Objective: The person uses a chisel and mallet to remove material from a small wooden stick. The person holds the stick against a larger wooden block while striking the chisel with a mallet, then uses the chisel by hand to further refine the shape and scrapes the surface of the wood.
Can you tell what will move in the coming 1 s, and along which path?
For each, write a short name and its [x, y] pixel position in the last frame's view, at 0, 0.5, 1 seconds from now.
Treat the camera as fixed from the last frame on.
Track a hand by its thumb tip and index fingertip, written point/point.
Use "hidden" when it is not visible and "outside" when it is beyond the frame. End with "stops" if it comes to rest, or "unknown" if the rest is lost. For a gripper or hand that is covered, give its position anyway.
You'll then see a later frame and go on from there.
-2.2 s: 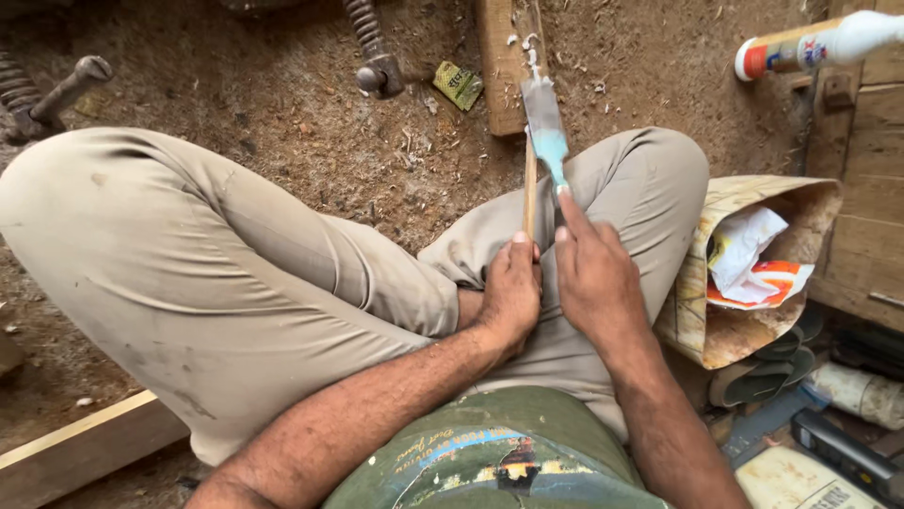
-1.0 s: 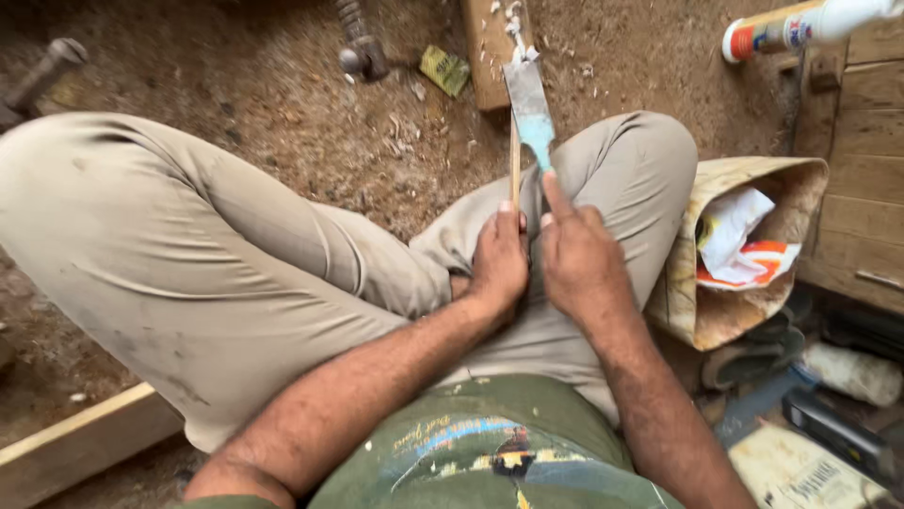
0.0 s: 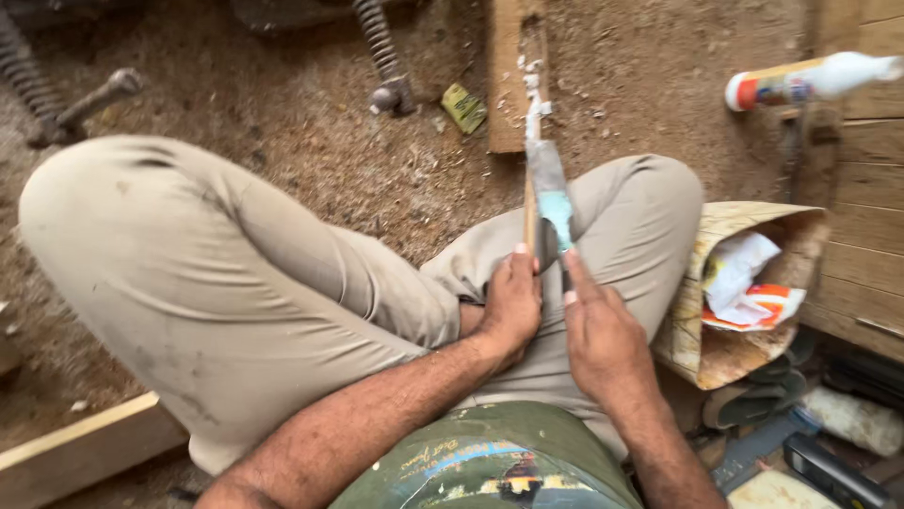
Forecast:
chisel with turquoise-painted blade and dark handle: [557, 215] [556, 243] [552, 231]
right hand: [570, 284]/[572, 238] [569, 324]/[571, 275] [568, 312]/[568, 268]

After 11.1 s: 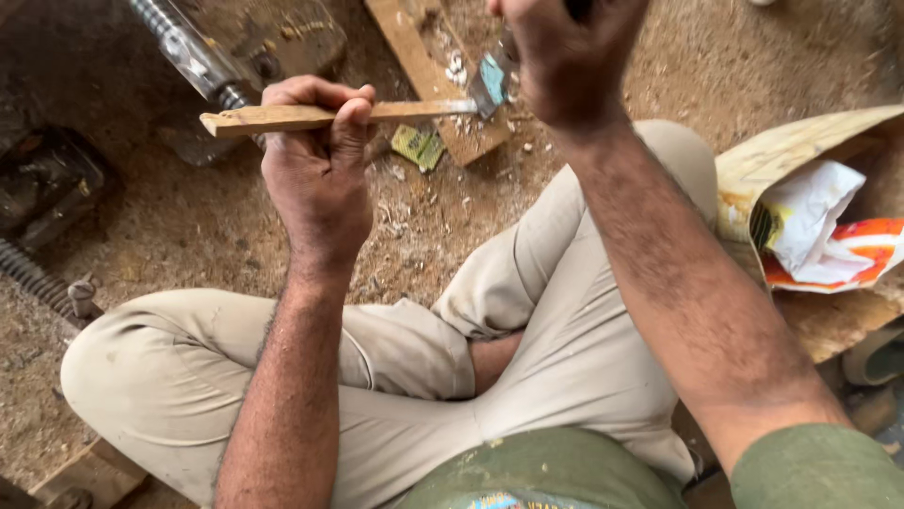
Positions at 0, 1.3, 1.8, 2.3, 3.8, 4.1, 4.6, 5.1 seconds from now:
chisel with turquoise-painted blade and dark handle: [500, 73] [512, 64] [528, 86] [575, 198] [485, 318] [486, 307] [501, 259] [527, 247]
thin wooden stick: [336, 115] [316, 105] [374, 153] [460, 266] [417, 240] [434, 254] [464, 235] [492, 251]
left hand: [358, 100]/[343, 99] [298, 93]/[273, 78] [372, 151]/[344, 132] [479, 381]/[462, 265] [443, 324]/[437, 262] [452, 331]/[450, 273] [474, 335]/[468, 277] [493, 351]/[495, 300]
right hand: outside/[514, 8] outside/[555, 2] [567, 31]/[600, 65] [647, 259]/[649, 217] [530, 408]/[529, 350] [525, 398]/[528, 341] [531, 374]/[538, 313] [544, 349]/[556, 294]

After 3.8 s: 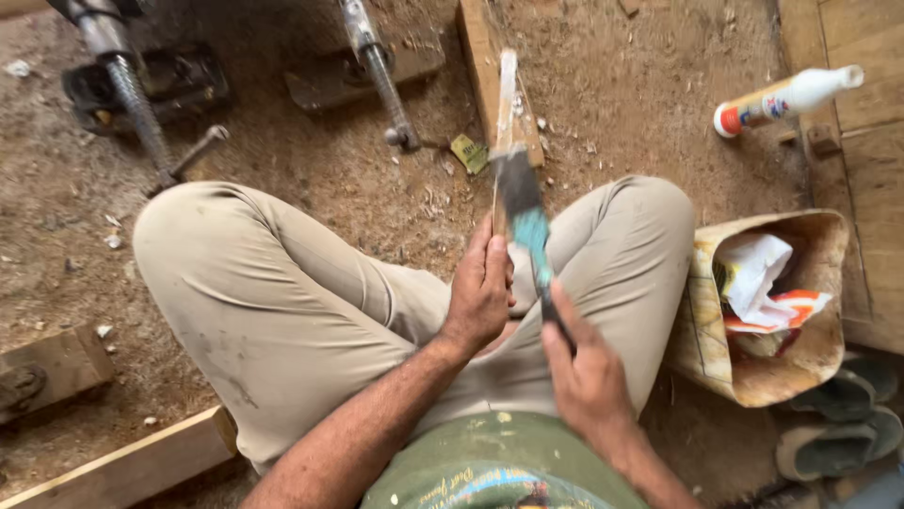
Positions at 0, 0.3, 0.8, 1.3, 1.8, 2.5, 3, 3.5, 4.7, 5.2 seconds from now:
chisel with turquoise-painted blade and dark handle: [534, 243] [541, 229] [568, 184] [585, 183] [546, 246] [532, 246] [598, 152] [559, 157] [545, 262] [556, 253]
thin wooden stick: [500, 177] [510, 188] [532, 184] [550, 199] [503, 137] [490, 147] [562, 206] [538, 227] [487, 216] [473, 182]
left hand: [500, 242]/[501, 207] [506, 248]/[510, 215] [517, 263]/[518, 228] [529, 277]/[535, 248] [492, 226]/[484, 184] [484, 228]/[490, 193] [532, 273]/[550, 260] [527, 238]/[529, 220] [471, 220]/[502, 241] [461, 195]/[495, 205]
right hand: [551, 325]/[560, 277] [551, 310]/[563, 265] [564, 282]/[580, 236] [577, 267]/[594, 228] [566, 340]/[572, 291] [555, 332]/[560, 288] [581, 232]/[582, 201] [541, 240]/[536, 242] [574, 354]/[578, 308] [578, 353]/[580, 306]

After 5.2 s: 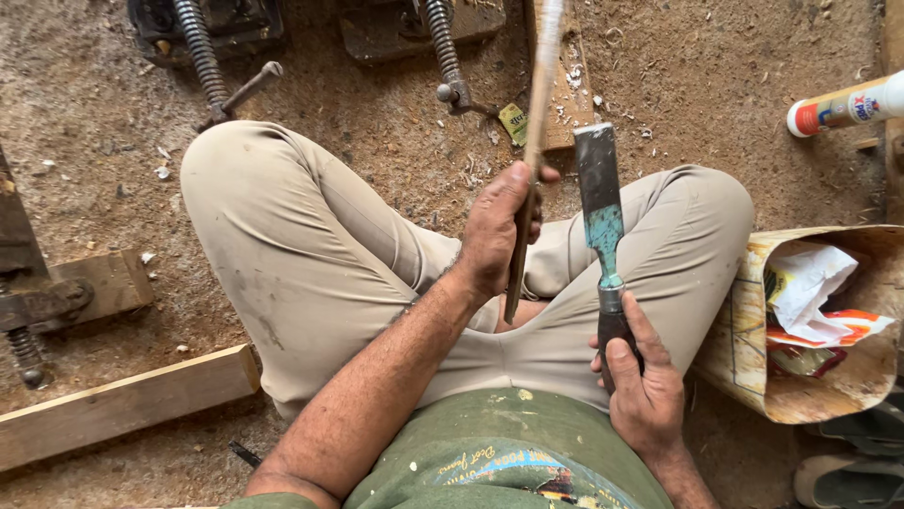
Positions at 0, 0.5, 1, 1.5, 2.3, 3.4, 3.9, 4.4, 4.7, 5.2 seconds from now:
chisel with turquoise-painted blade and dark handle: [606, 243] [554, 259] [549, 248] [555, 269] [553, 268] [634, 192] [613, 224] [688, 164] [632, 228] [595, 234]
thin wooden stick: [533, 156] [509, 132] [513, 128] [514, 144] [516, 145] [582, 224] [569, 221] [583, 234] [561, 217] [552, 210]
left hand: [518, 168]/[551, 183] [495, 140]/[524, 122] [497, 152]/[515, 126] [497, 153]/[521, 128] [503, 165]/[523, 134] [574, 226]/[591, 199] [564, 226]/[578, 202] [578, 246]/[596, 225] [560, 228]/[571, 233] [559, 222]/[565, 196]
right hand: [614, 348]/[623, 301] [583, 358]/[586, 311] [580, 348]/[582, 303] [583, 359]/[586, 316] [583, 355]/[586, 310] [615, 314]/[632, 268] [615, 326]/[627, 283] [662, 272]/[684, 227] [630, 329]/[646, 283] [600, 334]/[611, 288]

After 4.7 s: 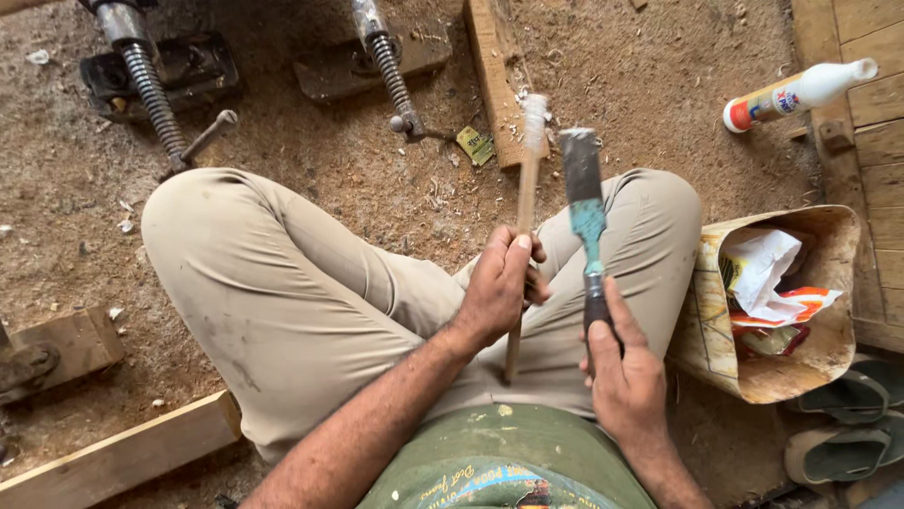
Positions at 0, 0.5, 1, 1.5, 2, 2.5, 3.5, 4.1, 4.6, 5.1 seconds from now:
chisel with turquoise-painted blade and dark handle: [589, 233] [556, 243] [666, 157] [574, 213] [551, 184] [540, 150] [553, 144] [546, 142] [538, 126] [552, 155]
thin wooden stick: [524, 229] [514, 223] [584, 249] [526, 240] [536, 229] [545, 238] [541, 192] [535, 191] [532, 183] [535, 191]
left hand: [523, 239]/[535, 243] [521, 234]/[525, 208] [572, 284]/[578, 263] [528, 211]/[539, 215] [528, 203]/[546, 214] [534, 211]/[551, 219] [534, 167]/[551, 182] stops
right hand: [598, 329]/[608, 284] [570, 337]/[576, 292] [636, 252]/[650, 213] [592, 287]/[597, 251] [580, 234]/[575, 209] [560, 209]/[560, 180] [577, 188]/[574, 167] [569, 187]/[566, 163] [565, 192]/[563, 171] [576, 205]/[571, 181]

